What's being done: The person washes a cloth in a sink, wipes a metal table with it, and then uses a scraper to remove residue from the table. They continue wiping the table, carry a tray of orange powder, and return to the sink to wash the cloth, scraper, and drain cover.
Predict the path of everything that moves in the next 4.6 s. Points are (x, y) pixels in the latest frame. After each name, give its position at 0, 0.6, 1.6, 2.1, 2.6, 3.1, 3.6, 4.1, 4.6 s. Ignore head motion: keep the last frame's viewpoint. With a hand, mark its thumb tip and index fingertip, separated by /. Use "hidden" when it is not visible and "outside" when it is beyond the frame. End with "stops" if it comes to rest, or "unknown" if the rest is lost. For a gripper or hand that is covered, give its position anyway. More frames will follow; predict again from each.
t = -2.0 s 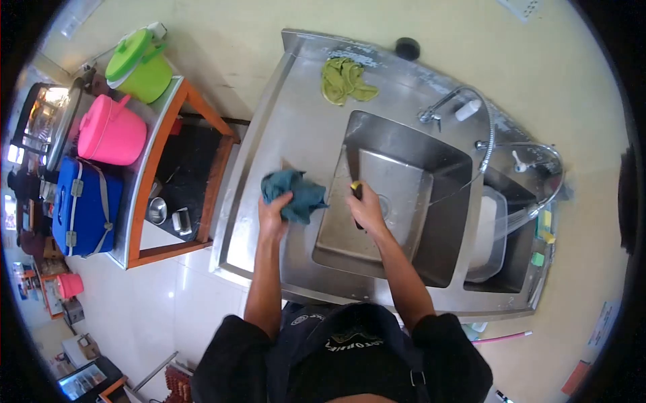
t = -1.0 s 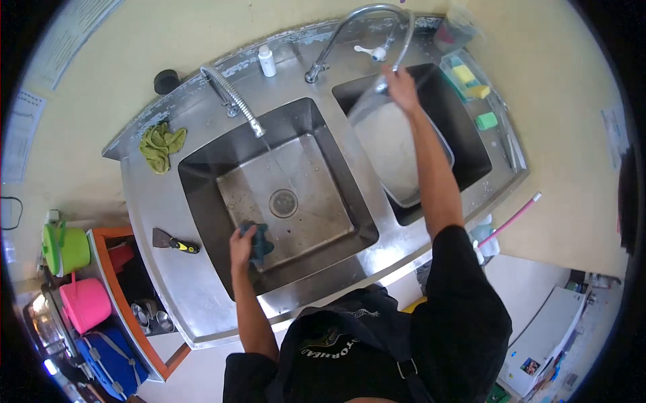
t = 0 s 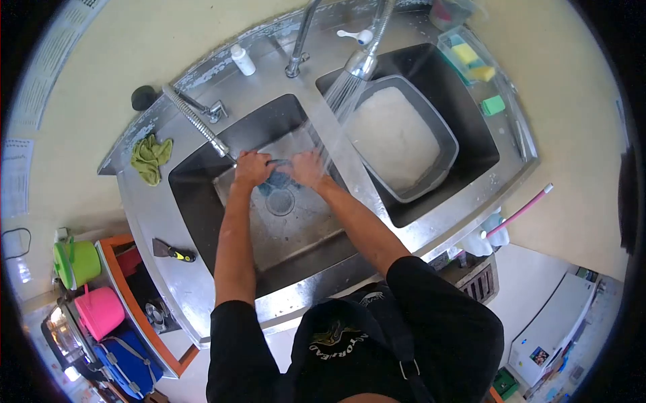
teal cloth: (277, 177) (292, 174) (296, 184) (303, 204) (283, 182) (303, 197) (295, 198) (299, 200) (291, 194)
left hand: (270, 165)/(270, 160) (295, 167)/(303, 165) (286, 195)/(290, 174) (293, 195)/(295, 189) (280, 194)/(277, 180) (296, 198)/(295, 188) (305, 211)/(303, 199) (295, 205)/(294, 197) (298, 203)/(290, 203)
right hand: (287, 170)/(294, 166) (316, 171)/(312, 189) (286, 191)/(283, 189) (295, 200)/(290, 194) (294, 193)/(290, 185) (294, 209)/(295, 200) (300, 193)/(291, 188) (300, 213)/(299, 206) (310, 226)/(311, 218)

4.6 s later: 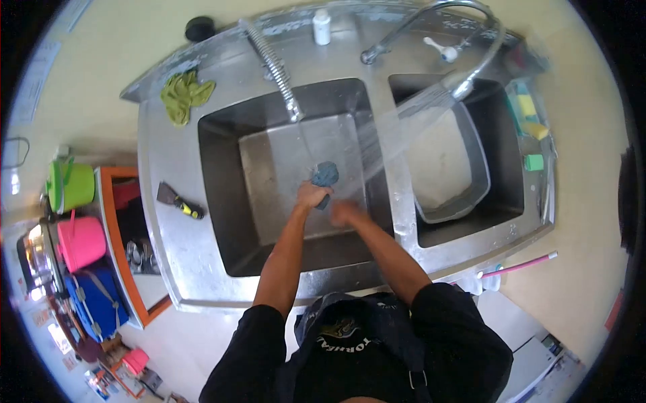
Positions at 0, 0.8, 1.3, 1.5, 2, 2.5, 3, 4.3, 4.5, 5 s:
teal cloth: (323, 178) (305, 210) (316, 215) (308, 219) (311, 219) (303, 220) (291, 233) (250, 359) (264, 371) (264, 351)
scraper with black and yellow handle: (180, 201) (180, 201) (180, 201) (180, 201) (180, 201) (180, 201) (180, 201) (241, 183) (288, 154) (260, 277)
flexible faucet with spray head: (458, 87) (482, 105) (482, 105) (482, 105) (497, 98) (494, 101) (494, 101) (494, 101) (494, 101) hidden
left hand: (329, 190)/(318, 188) (303, 224)/(290, 217) (313, 230)/(300, 222) (307, 234)/(296, 228) (308, 233)/(295, 227) (301, 238)/(293, 230) (292, 251)/(284, 244) (255, 361)/(252, 361) (268, 372)/(265, 372) (268, 356)/(260, 355)
right hand: (331, 217)/(334, 209) (467, 111)/(490, 97) (423, 84)/(429, 66) (449, 94)/(451, 86) (488, 92)/(511, 89) (419, 47)/(425, 30) (447, 39)/(453, 31) (244, 191)/(243, 180) (296, 150)/(288, 143) (297, 63)/(288, 54)

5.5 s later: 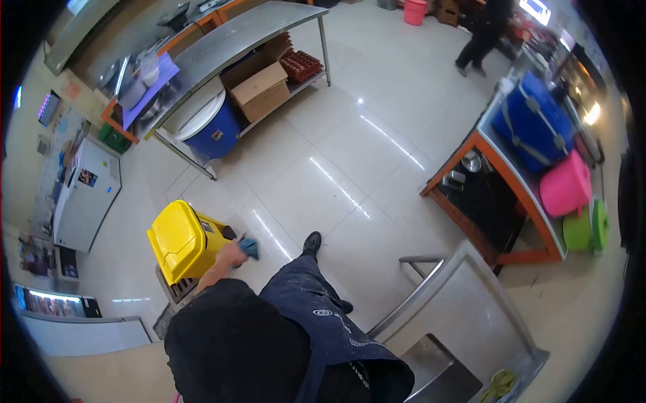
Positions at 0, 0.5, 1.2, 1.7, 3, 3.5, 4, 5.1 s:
teal cloth: (290, 213) (250, 172) (202, 68) (207, 67) (210, 64) (196, 64) (196, 63) (195, 76)
scraper with black and yellow handle: (370, 254) (327, 138) (278, 36) (299, 12) (266, 24) (244, 26) (237, 24) (178, 58)

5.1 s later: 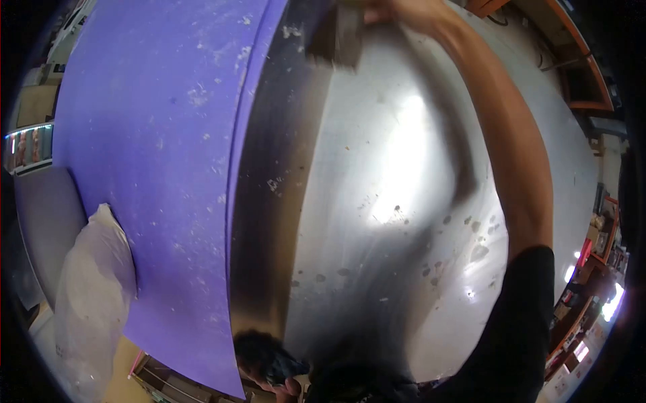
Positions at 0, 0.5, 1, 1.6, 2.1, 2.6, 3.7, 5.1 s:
teal cloth: (283, 367) (280, 365) (279, 368) (279, 372) (320, 17) (390, 345) (281, 342) (386, 357)
scraper with black and yellow handle: (351, 25) outside (358, 63) (315, 272) (487, 376) (563, 168) (411, 348) (528, 247)

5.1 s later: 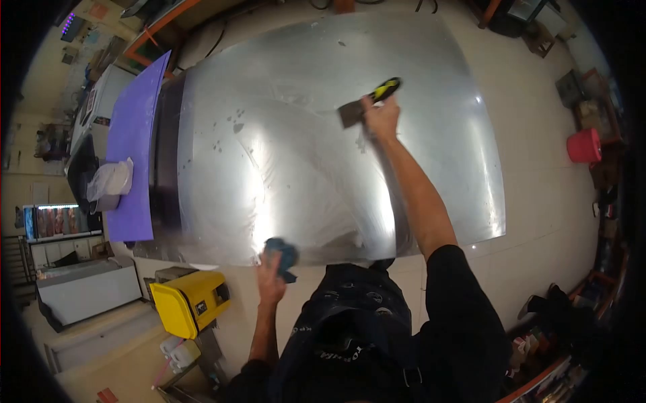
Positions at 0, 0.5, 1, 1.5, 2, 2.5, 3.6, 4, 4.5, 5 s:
teal cloth: (282, 257) (194, 197) (189, 183) (212, 141) (452, 205) (439, 216) (429, 129) (449, 73) (455, 85) (456, 91)
scraper with black and yellow handle: (369, 102) (305, 70) (216, 114) (444, 118) (528, 152) (539, 144) (386, 15) (344, 23) (457, 13) outside
left hand: (278, 275)/(281, 253) (195, 201)/(183, 187) (187, 187)/(175, 174) (218, 136)/(204, 127) (454, 212)/(447, 192) (444, 216)/(431, 200) (432, 120)/(412, 129) (447, 63)/(443, 82) (455, 81)/(451, 92) (453, 87)/(453, 102)
right hand: (376, 91)/(392, 89) (290, 76)/(302, 70) (209, 120)/(216, 111) (429, 126)/(434, 125) (521, 161)/(518, 147) (535, 161)/(531, 154) (386, 8)/(376, 10) (334, 17)/(318, 22) (453, 13)/(442, 22) (309, 5)/(306, 8)

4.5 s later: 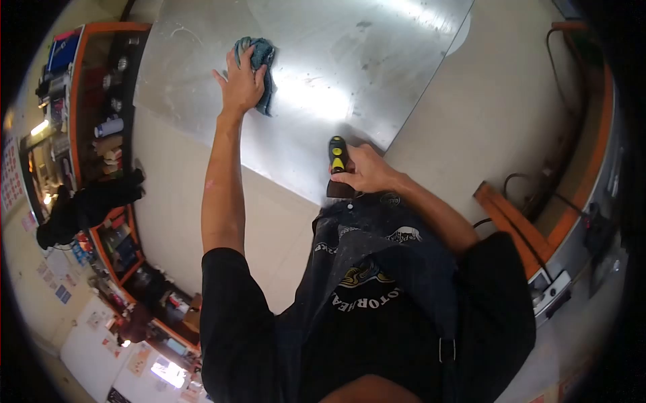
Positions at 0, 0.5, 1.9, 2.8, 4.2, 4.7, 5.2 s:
teal cloth: (256, 66) (251, 64) (307, 122) (290, 63) outside outside (443, 11)
scraper with black and yellow handle: (339, 169) outside outside outside hidden (580, 70) (565, 44)
left hand: (261, 72)/(250, 52) (258, 66)/(243, 51) (324, 118)/(299, 116) (294, 60)/(268, 66) outside outside (443, 3)/outside
right hand: (340, 156)/(344, 136) (457, 0)/(458, 2) outside outside unknown

